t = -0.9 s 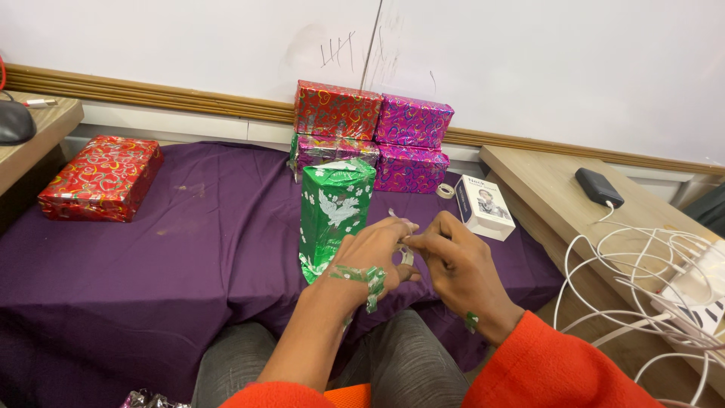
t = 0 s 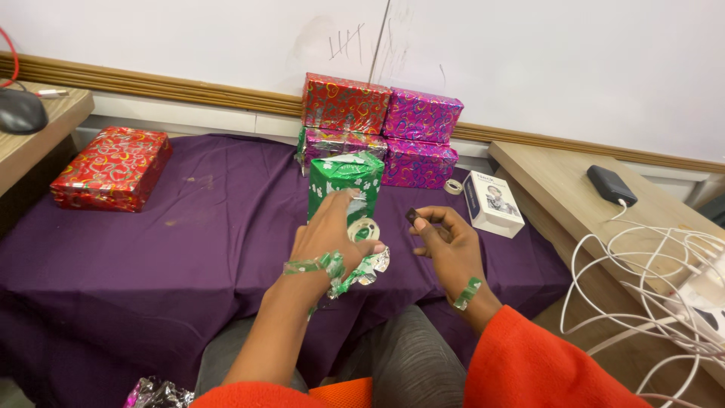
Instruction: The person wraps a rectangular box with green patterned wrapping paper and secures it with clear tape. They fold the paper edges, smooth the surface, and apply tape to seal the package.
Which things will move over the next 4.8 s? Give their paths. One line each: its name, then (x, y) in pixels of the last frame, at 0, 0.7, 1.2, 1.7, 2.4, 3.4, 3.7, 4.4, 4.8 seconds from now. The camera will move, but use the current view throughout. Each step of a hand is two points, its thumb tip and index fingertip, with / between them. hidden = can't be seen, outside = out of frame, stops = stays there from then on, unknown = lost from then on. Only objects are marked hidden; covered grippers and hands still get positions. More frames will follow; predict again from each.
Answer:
green foil-wrapped box: (347, 207) (317, 222) (317, 222) (318, 228) (338, 210) (369, 231) (373, 232) (380, 235) (371, 228)
clear tape roll: (364, 232) (188, 254) (187, 262) stops
small metal blade: (412, 215) (225, 253) (217, 266) stops
strip of clear tape: (355, 196) (168, 227) (170, 236) (269, 210) (260, 160) (345, 139) (350, 144) (358, 148) (371, 159)
left hand: (381, 246)/(354, 193) (214, 269)/(172, 220) (214, 272)/(171, 225) (296, 232)/(264, 203) (326, 185)/(266, 150) (375, 205)/(350, 129) (376, 206)/(355, 134) (381, 209)/(368, 143) (373, 204)/(374, 158)
right hand: (418, 221)/(417, 214) (242, 257)/(239, 244) (238, 267)/(236, 260) (312, 209)/(346, 185) (356, 220)/(360, 180) (395, 220)/(395, 174) (387, 148)/(377, 153) (380, 148)/(373, 154) (384, 168)/(385, 174)

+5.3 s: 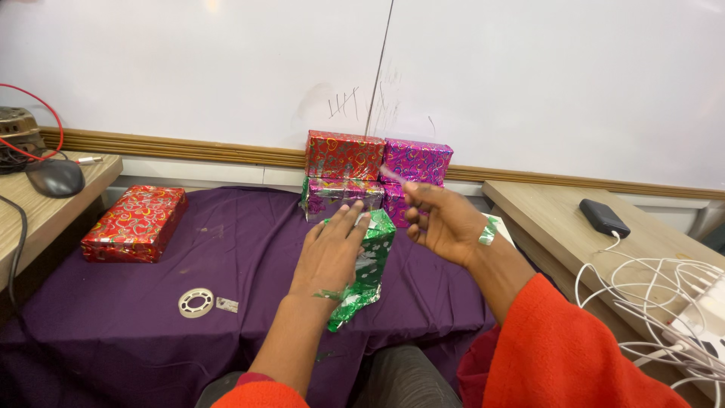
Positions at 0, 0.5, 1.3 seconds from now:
strip of clear tape: (394, 177) (387, 196) (372, 215)
right hand: (410, 183)/(412, 194) (401, 213)/(389, 202) (392, 227)/(378, 224)

